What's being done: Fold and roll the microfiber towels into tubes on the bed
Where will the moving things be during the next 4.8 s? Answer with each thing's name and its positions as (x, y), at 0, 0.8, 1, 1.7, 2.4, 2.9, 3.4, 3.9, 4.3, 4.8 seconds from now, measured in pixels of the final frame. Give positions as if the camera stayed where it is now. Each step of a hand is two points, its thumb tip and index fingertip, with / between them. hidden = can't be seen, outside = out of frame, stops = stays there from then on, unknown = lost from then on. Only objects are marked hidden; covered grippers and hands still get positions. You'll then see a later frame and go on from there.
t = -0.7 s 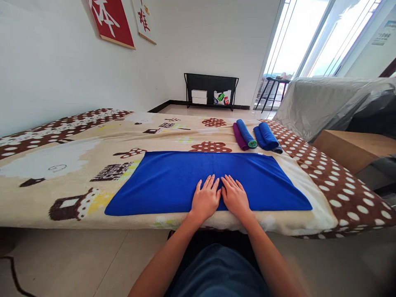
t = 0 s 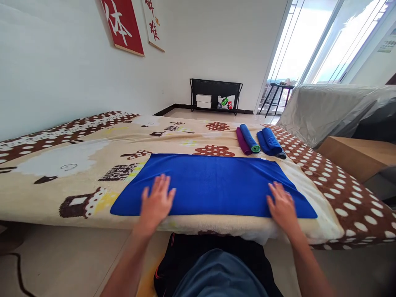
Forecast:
left hand: (173, 190)/(170, 178) (167, 158)/(162, 154) (164, 158)/(159, 154) (207, 164)/(205, 157) (165, 158)/(156, 154) (163, 160)/(160, 153) (152, 179)/(149, 170) (126, 209)/(125, 191) (124, 217)/(114, 202) (125, 224)/(120, 204)
right hand: (269, 197)/(269, 185) (269, 166)/(271, 161) (271, 166)/(274, 162) (234, 165)/(234, 159) (272, 165)/(276, 162) (272, 169)/(272, 163) (280, 181)/(283, 174) (311, 218)/(307, 203) (314, 230)/(317, 217) (302, 229)/(314, 223)

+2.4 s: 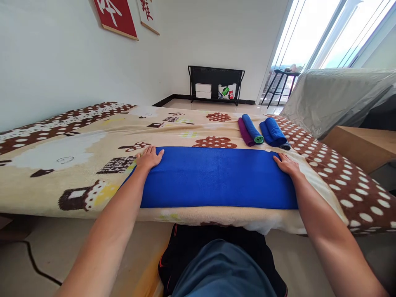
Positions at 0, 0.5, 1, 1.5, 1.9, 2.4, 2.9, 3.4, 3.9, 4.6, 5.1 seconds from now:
blue microfiber towel: (217, 177) (217, 177) (217, 177) (217, 177) (217, 177) (217, 177) (217, 177) (215, 175) (224, 168) (233, 115) (226, 106)
left hand: (163, 150)/(154, 146) (161, 152)/(158, 145) (151, 172)/(147, 162) (125, 202)/(122, 184) (124, 210)/(112, 195) (124, 217)/(118, 197) (218, 145)/(218, 147) (222, 145)/(219, 142) (213, 122)/(211, 120) (145, 34)/(152, 31) (161, 41)/(153, 34)
right hand: (274, 156)/(278, 153) (275, 160)/(275, 154) (283, 172)/(285, 165) (314, 209)/(311, 194) (316, 220)/(320, 207) (306, 220)/(318, 214) (225, 207)/(221, 198) (226, 204)/(220, 199) (252, 203)/(242, 194) (384, 51)/(326, 65) unknown

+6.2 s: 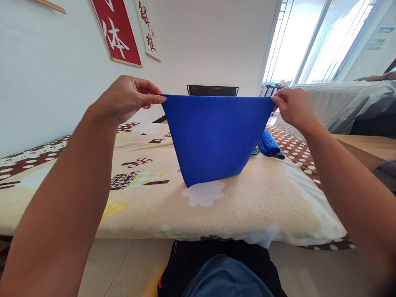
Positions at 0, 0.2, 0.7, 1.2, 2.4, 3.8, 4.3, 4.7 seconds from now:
blue microfiber towel: (217, 137) (216, 140) (216, 143) (209, 168) (212, 183) stops
left hand: (166, 102)/(160, 98) (162, 100)/(157, 97) (178, 106)/(171, 106) (173, 187)/(173, 186) (217, 194)/(219, 183) (200, 157)/(194, 153) (210, 159)/(210, 154) (199, 158)/(195, 154)
right hand: (274, 98)/(272, 104) (274, 94)/(272, 99) (259, 105)/(258, 107) (249, 180)/(248, 182) (218, 195)/(214, 184) (224, 157)/(230, 154) (213, 159)/(213, 155) (226, 158)/(232, 154)

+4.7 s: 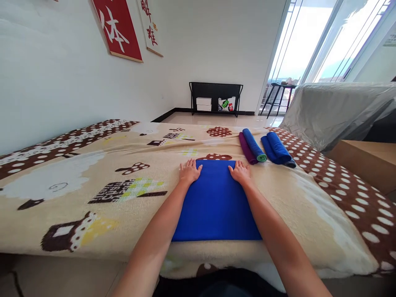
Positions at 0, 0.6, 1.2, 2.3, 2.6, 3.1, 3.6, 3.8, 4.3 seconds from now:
left hand: (201, 165)/(196, 159) (208, 170)/(205, 164) (206, 173)/(205, 166) (170, 245)/(181, 231) (167, 242)/(176, 233) (159, 246)/(171, 239) (167, 232)/(169, 227) (167, 234)/(172, 232) (187, 228)/(184, 229)
right hand: (230, 166)/(237, 160) (227, 168)/(232, 163) (229, 170)/(234, 163) (263, 244)/(252, 228) (267, 241)/(257, 230) (275, 243)/(264, 237) (265, 229)/(265, 230) (268, 232)/(262, 224) (245, 229)/(246, 221)

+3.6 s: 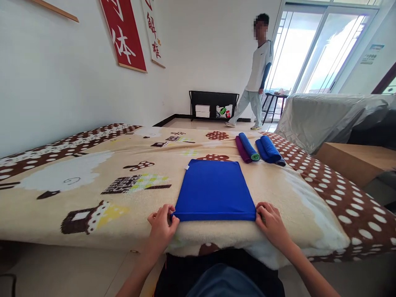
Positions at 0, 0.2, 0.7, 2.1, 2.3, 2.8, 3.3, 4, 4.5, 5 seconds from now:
left hand: (173, 216)/(175, 211) (173, 216)/(178, 215) (191, 211)/(188, 212) (178, 222)/(181, 217) (174, 219)/(176, 217) (205, 223)/(213, 216) (174, 221)/(180, 214) (175, 216)/(177, 215) (197, 222)/(203, 210) (211, 223)/(218, 210)
right hand: (257, 213)/(257, 215) (259, 215)/(254, 209) (240, 212)/(240, 206) (251, 224)/(246, 212) (255, 219)/(251, 213) (223, 229)/(213, 218) (257, 221)/(250, 211) (259, 215)/(257, 217) (240, 222)/(234, 209) (225, 225)/(221, 209)

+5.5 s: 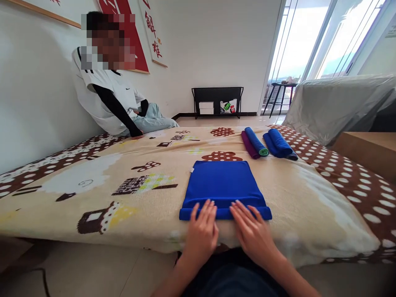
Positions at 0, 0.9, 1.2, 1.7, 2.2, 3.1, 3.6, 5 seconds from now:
left hand: (213, 223)/(219, 206) (181, 216)/(186, 214) (189, 208)/(192, 206) (196, 212)/(199, 203) (197, 207)/(198, 198) (186, 219)/(195, 209) (182, 208)/(190, 202) (195, 201)/(197, 198)
right hand: (239, 223)/(230, 206) (270, 215)/(265, 213) (260, 209)/(253, 205) (255, 211)/(252, 200) (255, 208)/(253, 198) (267, 217)/(259, 206) (267, 205)/(260, 199) (245, 200)/(246, 193)

